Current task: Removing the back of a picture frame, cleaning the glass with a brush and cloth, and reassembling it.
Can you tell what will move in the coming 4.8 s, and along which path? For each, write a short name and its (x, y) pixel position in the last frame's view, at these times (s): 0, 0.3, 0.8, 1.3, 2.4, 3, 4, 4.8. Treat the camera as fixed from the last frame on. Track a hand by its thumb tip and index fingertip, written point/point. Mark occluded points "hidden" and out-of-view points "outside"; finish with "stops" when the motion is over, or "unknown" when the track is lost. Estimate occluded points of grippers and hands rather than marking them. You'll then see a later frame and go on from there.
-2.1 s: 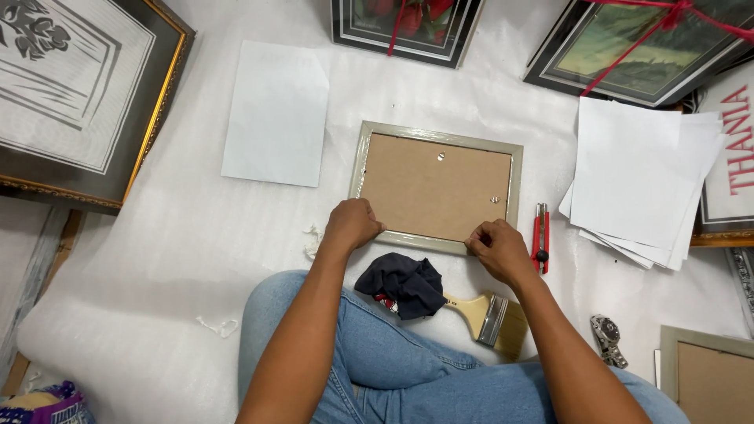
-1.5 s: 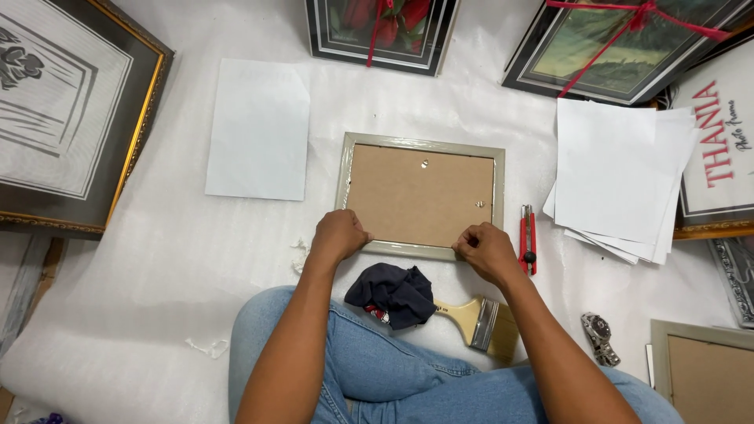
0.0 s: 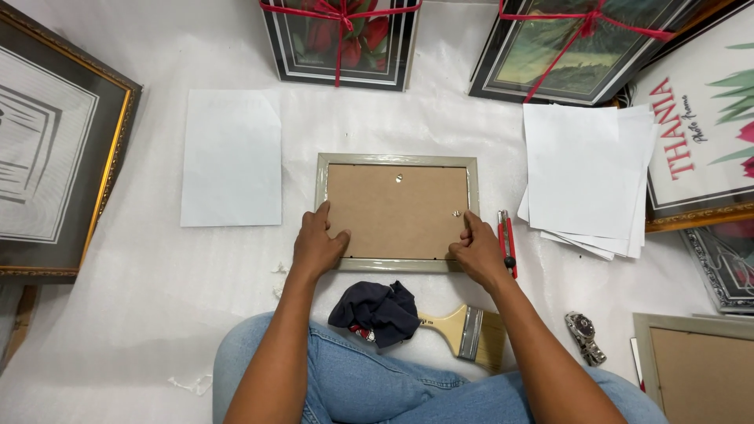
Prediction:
dark navy cloth with red and white print: (376, 311) (376, 311) (376, 311) (376, 311) (404, 265) (341, 184) (483, 182) (345, 269)
left hand: (346, 234)/(327, 207) (346, 234)/(327, 207) (325, 215)/(305, 199) (324, 218)/(309, 206) (331, 228)/(307, 210) (336, 230)/(316, 214) (337, 233)/(318, 219) (339, 222)/(322, 212)
right hand: (456, 252)/(467, 218) (457, 251)/(467, 217) (451, 250)/(456, 223) (439, 255)/(443, 236) (413, 259)/(399, 250) (351, 212)/(342, 184) (488, 190)/(482, 176) (328, 293)/(334, 281)

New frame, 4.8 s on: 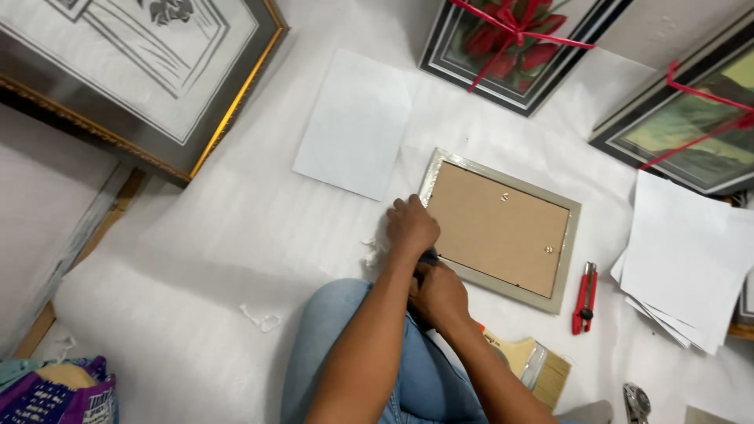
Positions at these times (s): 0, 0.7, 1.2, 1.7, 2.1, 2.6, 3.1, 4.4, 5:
dark navy cloth with red and white print: (424, 266) (430, 194) (486, 359) (481, 351) stops
wide paintbrush with orange-tipped handle: (522, 360) (522, 360) (522, 360) (522, 360) (525, 368) (562, 296) (585, 276) (485, 168) (630, 233)
right hand: (416, 283)/(419, 274) (439, 195)/(436, 189) (502, 347)/(488, 319) (522, 343)/(519, 337) (499, 344)/(500, 333) (550, 272)/(549, 289) (569, 278)/(563, 285) (487, 167)/(482, 170) (631, 238)/(624, 241)

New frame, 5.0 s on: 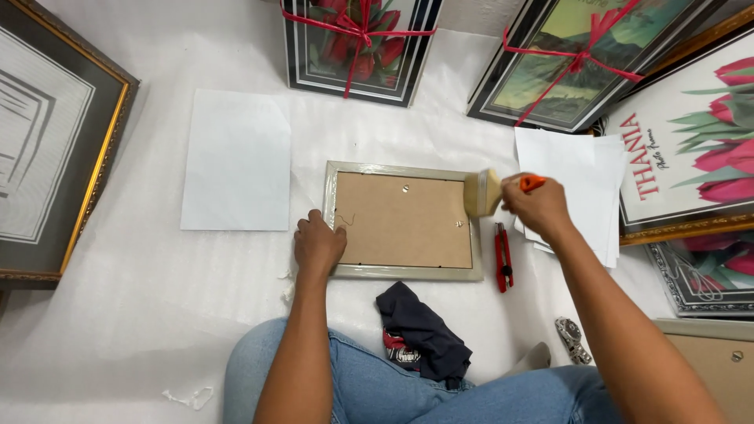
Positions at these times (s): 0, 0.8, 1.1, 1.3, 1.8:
wide paintbrush with orange-tipped handle: (495, 191) (483, 303) (502, 257) (516, 235) (505, 227)
left hand: (340, 231)/(319, 221) (345, 223)/(342, 226) (285, 198)/(273, 188) (333, 199)/(311, 182) (444, 275)/(442, 244)
right hand: (508, 191)/(505, 195) (455, 282)/(465, 294) (483, 246)/(488, 264) (487, 234)/(491, 253) (435, 259)/(443, 240)

